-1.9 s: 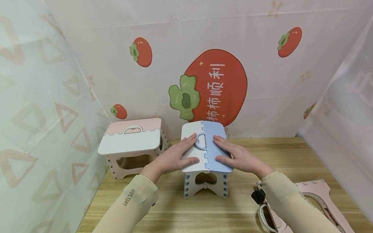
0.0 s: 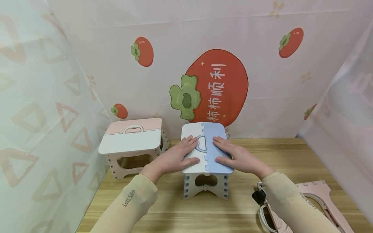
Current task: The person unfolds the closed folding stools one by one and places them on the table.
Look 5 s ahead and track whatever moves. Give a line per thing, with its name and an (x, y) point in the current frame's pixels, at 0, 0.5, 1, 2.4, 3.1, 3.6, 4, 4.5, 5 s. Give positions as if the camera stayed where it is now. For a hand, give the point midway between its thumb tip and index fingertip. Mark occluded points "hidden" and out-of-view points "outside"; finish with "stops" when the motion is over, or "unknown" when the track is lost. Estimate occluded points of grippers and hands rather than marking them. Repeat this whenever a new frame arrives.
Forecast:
blue and white folding stool: (206, 156) (206, 156) (207, 156) (206, 156) (204, 154) (204, 151) (205, 150) stops
left hand: (196, 151) (196, 151) (204, 158) (221, 184) (212, 181) (202, 177) (199, 167) (194, 159) (186, 155)

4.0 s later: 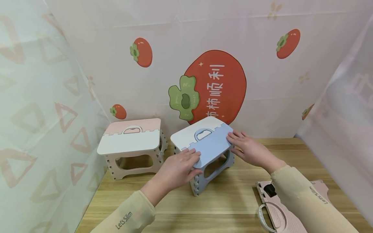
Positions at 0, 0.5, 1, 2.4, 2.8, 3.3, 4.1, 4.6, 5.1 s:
blue and white folding stool: (204, 150) (204, 149) (204, 148) (196, 144) (193, 143) stops
left hand: (197, 167) (193, 159) (185, 155) (178, 148) (174, 147) (173, 147) (173, 148) (175, 147) (176, 147)
right hand: (227, 145) (229, 147) (229, 147) (216, 146) (213, 145) (212, 145) (211, 145) (210, 147) (211, 149)

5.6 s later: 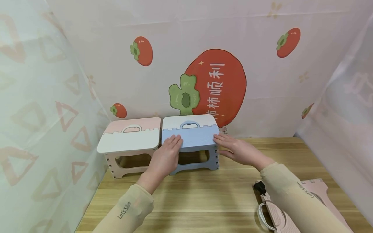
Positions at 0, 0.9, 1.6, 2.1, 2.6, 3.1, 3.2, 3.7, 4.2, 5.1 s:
pink folded stool: (301, 209) (301, 209) (301, 209) (301, 210) (301, 210) (297, 208) (295, 207) (290, 205) (285, 203) (281, 203)
left hand: (177, 146) (177, 148) (183, 153) (196, 165) (207, 179) (217, 191) (220, 193) (232, 198) (242, 200) (241, 204)
right hand: (214, 148) (247, 151) (268, 175) (270, 192) (269, 195) (266, 191) (265, 191) (259, 188) (255, 186) (254, 187)

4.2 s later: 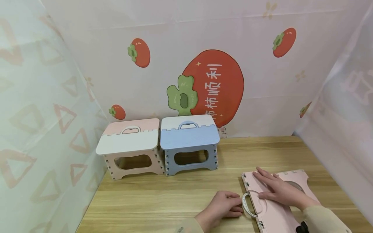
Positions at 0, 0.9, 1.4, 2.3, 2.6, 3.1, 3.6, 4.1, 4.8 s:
pink folded stool: (283, 201) (279, 201) (270, 198) (260, 192) stops
left hand: (241, 200) (240, 204) (230, 196) (223, 190) stops
right hand: (253, 185) (252, 187) (258, 193) (271, 209) (274, 214) (282, 223) stops

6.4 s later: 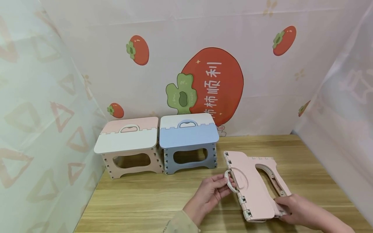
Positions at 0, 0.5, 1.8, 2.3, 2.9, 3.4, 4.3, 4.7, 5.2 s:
pink folded stool: (258, 186) (254, 182) (249, 175) (247, 171) (245, 169) (243, 167) (243, 165) stops
left hand: (228, 179) (229, 171) (232, 154) (233, 148) (234, 144) (236, 141) (241, 139) stops
right hand: (277, 215) (272, 211) (259, 206) (253, 202) (248, 200) (246, 198) (244, 195) (242, 193) (240, 192)

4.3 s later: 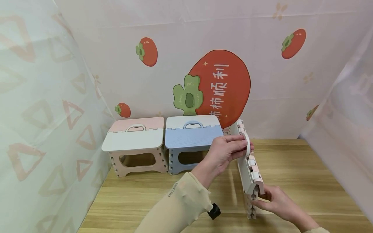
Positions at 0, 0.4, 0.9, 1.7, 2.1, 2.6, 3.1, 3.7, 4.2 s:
left hand: (247, 141) (248, 140) (248, 139) (234, 147) (236, 169) (239, 186) (244, 194) (248, 191) (247, 193)

